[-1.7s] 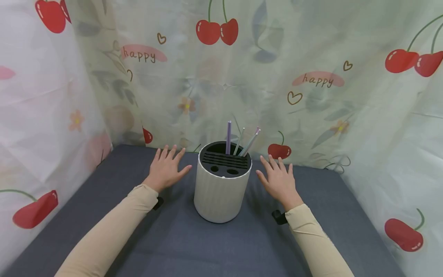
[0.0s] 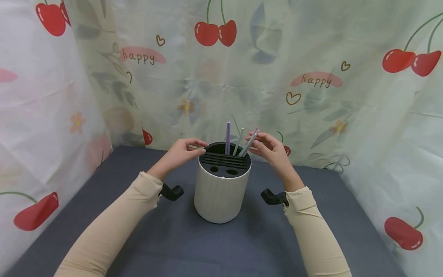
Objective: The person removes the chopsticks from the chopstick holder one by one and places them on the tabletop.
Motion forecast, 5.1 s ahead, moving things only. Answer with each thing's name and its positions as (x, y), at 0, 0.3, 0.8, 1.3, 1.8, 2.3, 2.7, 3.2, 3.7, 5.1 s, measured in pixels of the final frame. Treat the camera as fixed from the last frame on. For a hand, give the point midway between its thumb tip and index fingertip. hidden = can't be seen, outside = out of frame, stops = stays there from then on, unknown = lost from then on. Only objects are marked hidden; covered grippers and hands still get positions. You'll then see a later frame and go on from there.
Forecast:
pink chopstick: (250, 142) (250, 142) (250, 142) (250, 142) (298, 99) (268, 181) (257, 204) stops
right hand: (251, 139) (248, 142) (248, 144) (251, 139) (304, 79) (267, 154) (254, 179) (252, 182) (252, 182) (250, 147)

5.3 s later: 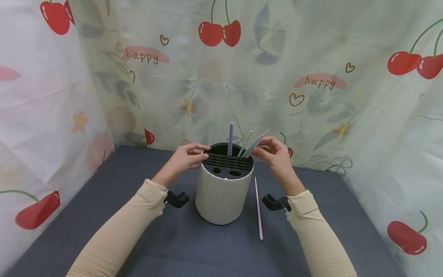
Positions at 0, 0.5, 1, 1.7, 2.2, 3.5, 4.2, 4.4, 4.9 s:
pink chopstick: (257, 143) (305, 105) (274, 188) (266, 209) stops
green chopstick: (244, 144) (244, 144) (244, 144) (244, 144) (244, 144) (249, 145) (301, 112) (300, 133) (277, 200)
right hand: (255, 145) (312, 87) (271, 160) (260, 184) (260, 186) (254, 149) (310, 96) (306, 108) (271, 174)

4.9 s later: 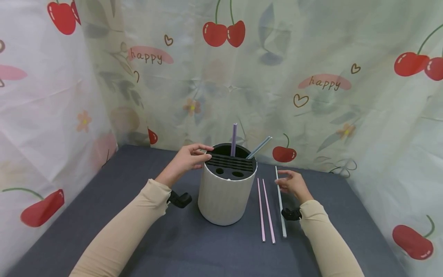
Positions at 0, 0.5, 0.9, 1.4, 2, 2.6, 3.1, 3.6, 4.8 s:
green chopstick: (280, 202) (277, 213) stops
green chopstick: (258, 148) (258, 148) (258, 148) (258, 148) (258, 148) (258, 147) (273, 132) (303, 147) (285, 214)
right hand: (274, 175) (270, 187) (269, 188) (269, 187) (271, 146) (256, 152) (277, 129) (307, 124) (277, 190)

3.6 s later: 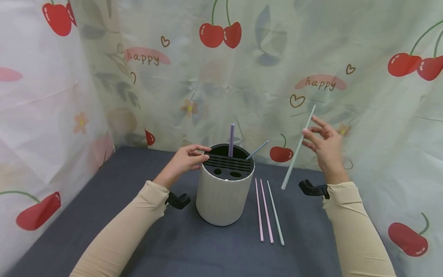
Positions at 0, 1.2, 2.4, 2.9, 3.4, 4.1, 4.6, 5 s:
green chopstick: (299, 147) (283, 213) stops
blue chopstick: (258, 150) (258, 150) (258, 150) (257, 150) (300, 121) (294, 209) (291, 215) (290, 215)
right hand: (304, 124) (274, 190) (258, 149) (253, 151) (310, 107) (286, 182) (281, 191) (280, 192)

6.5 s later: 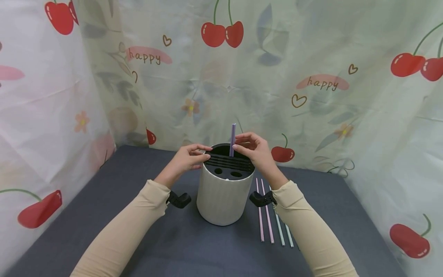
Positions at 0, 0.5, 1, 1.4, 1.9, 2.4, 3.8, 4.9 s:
purple chopstick: (233, 140) (233, 140) (269, 120) (310, 141) (303, 212) (302, 217) stops
right hand: (234, 142) (233, 143) (276, 107) (313, 121) (294, 188) (291, 194) (287, 168) (231, 142)

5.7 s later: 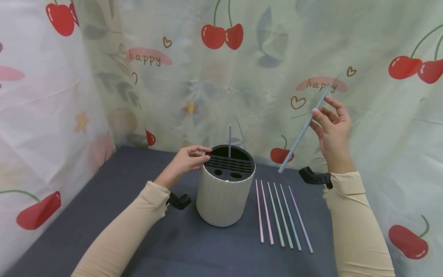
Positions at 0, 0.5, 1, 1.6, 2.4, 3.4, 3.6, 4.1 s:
blue chopstick: (305, 129) (299, 200) (296, 216) stops
purple chopstick: (230, 142) (230, 142) (230, 142) (230, 142) (230, 142) (229, 141) (232, 140) (305, 116)
right hand: (313, 107) (291, 173) (287, 191) (286, 194) (278, 149) (229, 145) (231, 142) (312, 102)

